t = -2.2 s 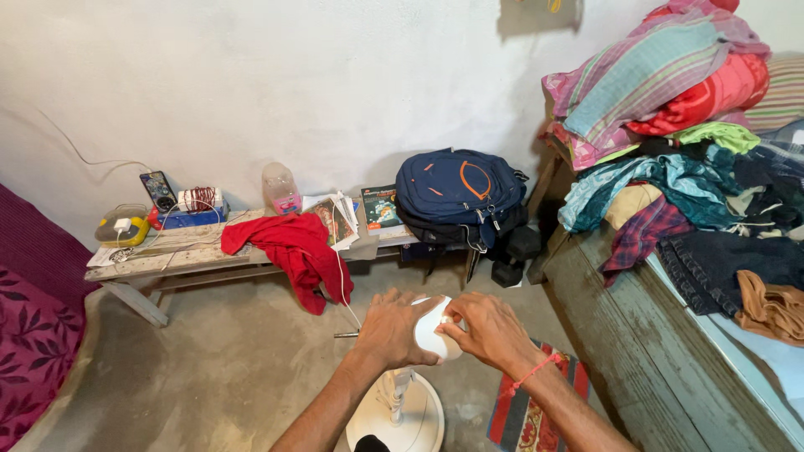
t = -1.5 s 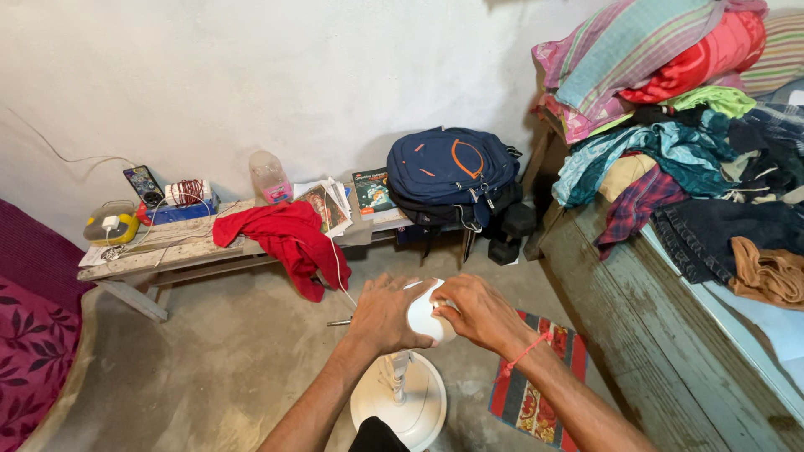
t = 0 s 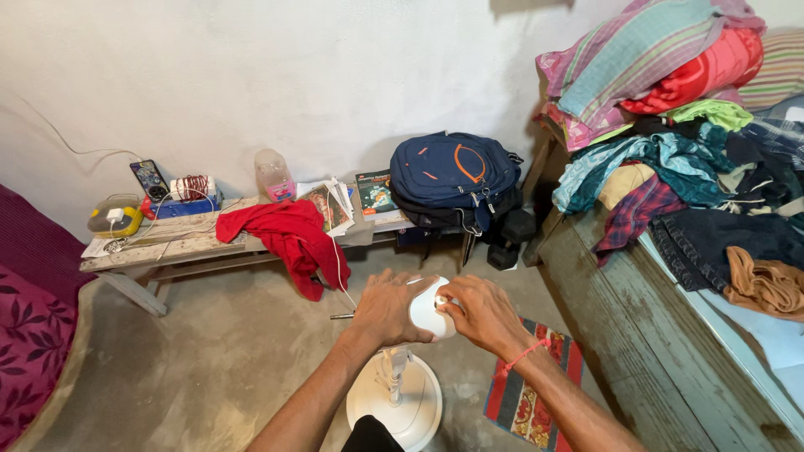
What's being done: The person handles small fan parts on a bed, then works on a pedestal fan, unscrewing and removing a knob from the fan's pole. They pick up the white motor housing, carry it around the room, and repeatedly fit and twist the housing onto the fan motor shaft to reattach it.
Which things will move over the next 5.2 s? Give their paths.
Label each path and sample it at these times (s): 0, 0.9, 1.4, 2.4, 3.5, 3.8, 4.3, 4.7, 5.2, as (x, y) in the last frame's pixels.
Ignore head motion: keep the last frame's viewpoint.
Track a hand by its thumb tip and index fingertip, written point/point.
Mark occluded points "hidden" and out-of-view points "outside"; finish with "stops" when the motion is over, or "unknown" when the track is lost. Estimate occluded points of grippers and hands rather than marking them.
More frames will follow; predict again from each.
left hand: (431, 345)/(433, 278) (432, 346)/(434, 279) (431, 348)/(435, 281) (402, 361)/(411, 274) (385, 337)/(361, 263) (350, 298)/(318, 230) (380, 298)/(354, 239) (513, 384)/(511, 343) outside
right hand: (442, 307)/(444, 298) (445, 310)/(441, 297) (446, 312)/(435, 299) (439, 340)/(452, 263) (490, 302)/(508, 245) (514, 281)/(539, 209) (574, 326)/(608, 271) unknown

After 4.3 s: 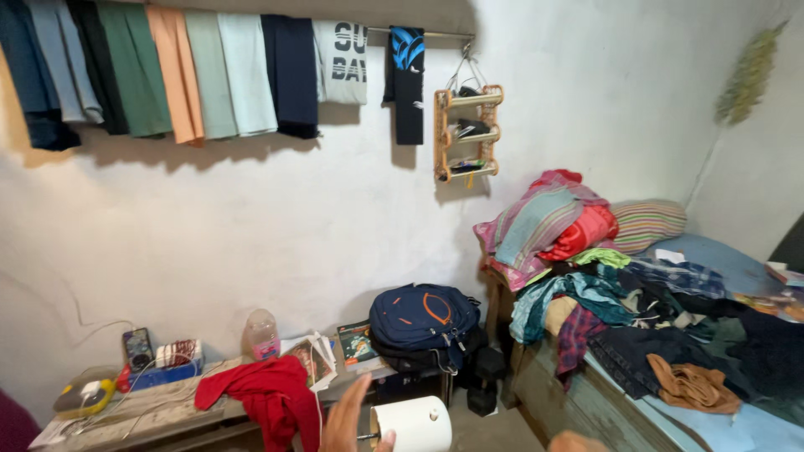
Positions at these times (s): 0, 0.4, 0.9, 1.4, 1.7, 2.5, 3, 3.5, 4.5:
left hand: (385, 415)/(364, 367) outside outside outside outside outside outside outside outside

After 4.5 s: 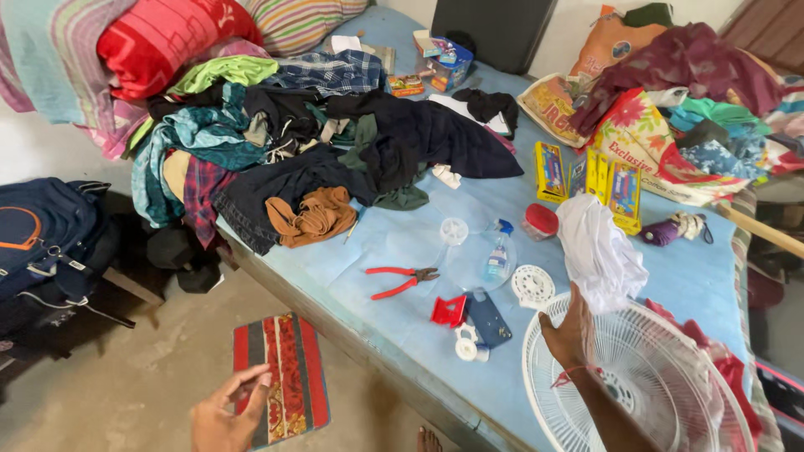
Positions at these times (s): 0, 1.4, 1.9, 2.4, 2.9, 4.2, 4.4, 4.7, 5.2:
round white vented motor cover: (533, 286) (318, 334) (168, 418) outside outside outside outside outside outside
left hand: (264, 377)/(261, 361) outside outside outside outside outside outside outside outside
right hand: (537, 311)/(570, 278) (329, 313)/(304, 301) (193, 388)/(168, 374) (8, 442)/outside outside outside outside outside outside

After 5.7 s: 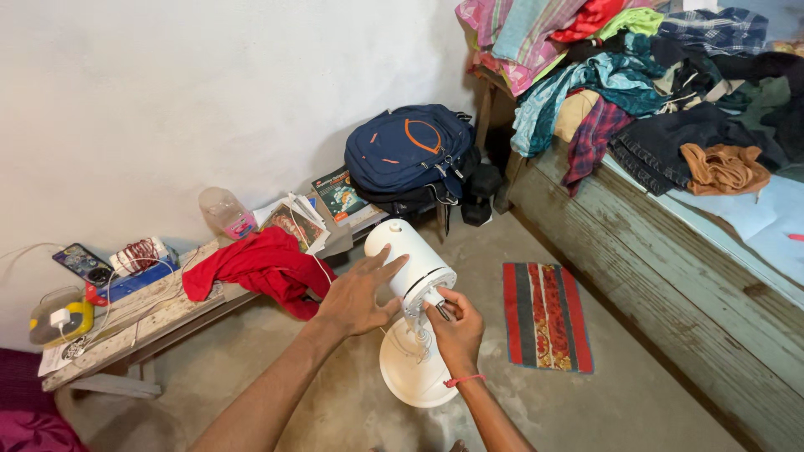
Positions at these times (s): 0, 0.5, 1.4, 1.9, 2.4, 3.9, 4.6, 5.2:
white pedestal fan with motor housing: (410, 264) (417, 262) (429, 275) (431, 275) (428, 274) (418, 272) stops
round white vented motor cover: (430, 291) (434, 286) (445, 297) (446, 296) (442, 294) stops
left hand: (400, 305)/(406, 256) (409, 246)/(396, 203) (423, 244)/(423, 237) (427, 242)/(424, 240) (424, 243)/(422, 243) (415, 318)/(375, 236) (423, 331)/(385, 244) (420, 326)/(385, 241)
right hand: (422, 296)/(436, 279) (424, 289)/(440, 273) (414, 315)/(479, 272) (411, 315)/(472, 263) (412, 310)/(468, 260) (419, 317)/(472, 265) (464, 293)/(454, 260) (443, 284)/(441, 256)

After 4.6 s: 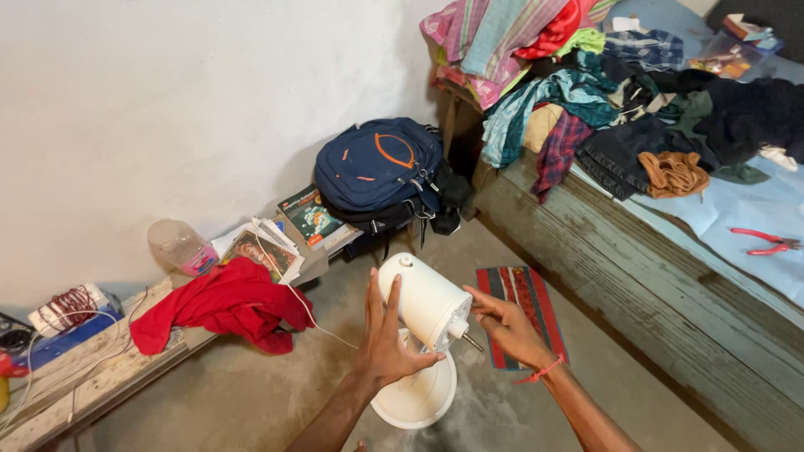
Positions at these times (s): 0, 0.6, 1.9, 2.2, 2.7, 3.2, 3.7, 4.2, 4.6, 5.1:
round white vented motor cover: (454, 323) (453, 323) (436, 328) (433, 329) (439, 333) (445, 326) (452, 324) (457, 326) stops
left hand: (441, 362)/(394, 275) (437, 358)/(394, 272) (418, 269)/(403, 274) (421, 267)/(405, 274) (420, 271)/(385, 273) (423, 266)/(402, 269) (415, 269)/(391, 274) (423, 273)/(393, 278) (424, 281)/(394, 282) (453, 358)/(409, 257)
right hand: (477, 317)/(461, 284) (458, 311)/(449, 281) (448, 321)/(439, 303) (447, 338)/(442, 287) (450, 337)/(447, 294) (453, 327)/(444, 276) (464, 354)/(472, 289) (433, 357)/(470, 287) (426, 363)/(477, 289) (428, 355)/(481, 288)

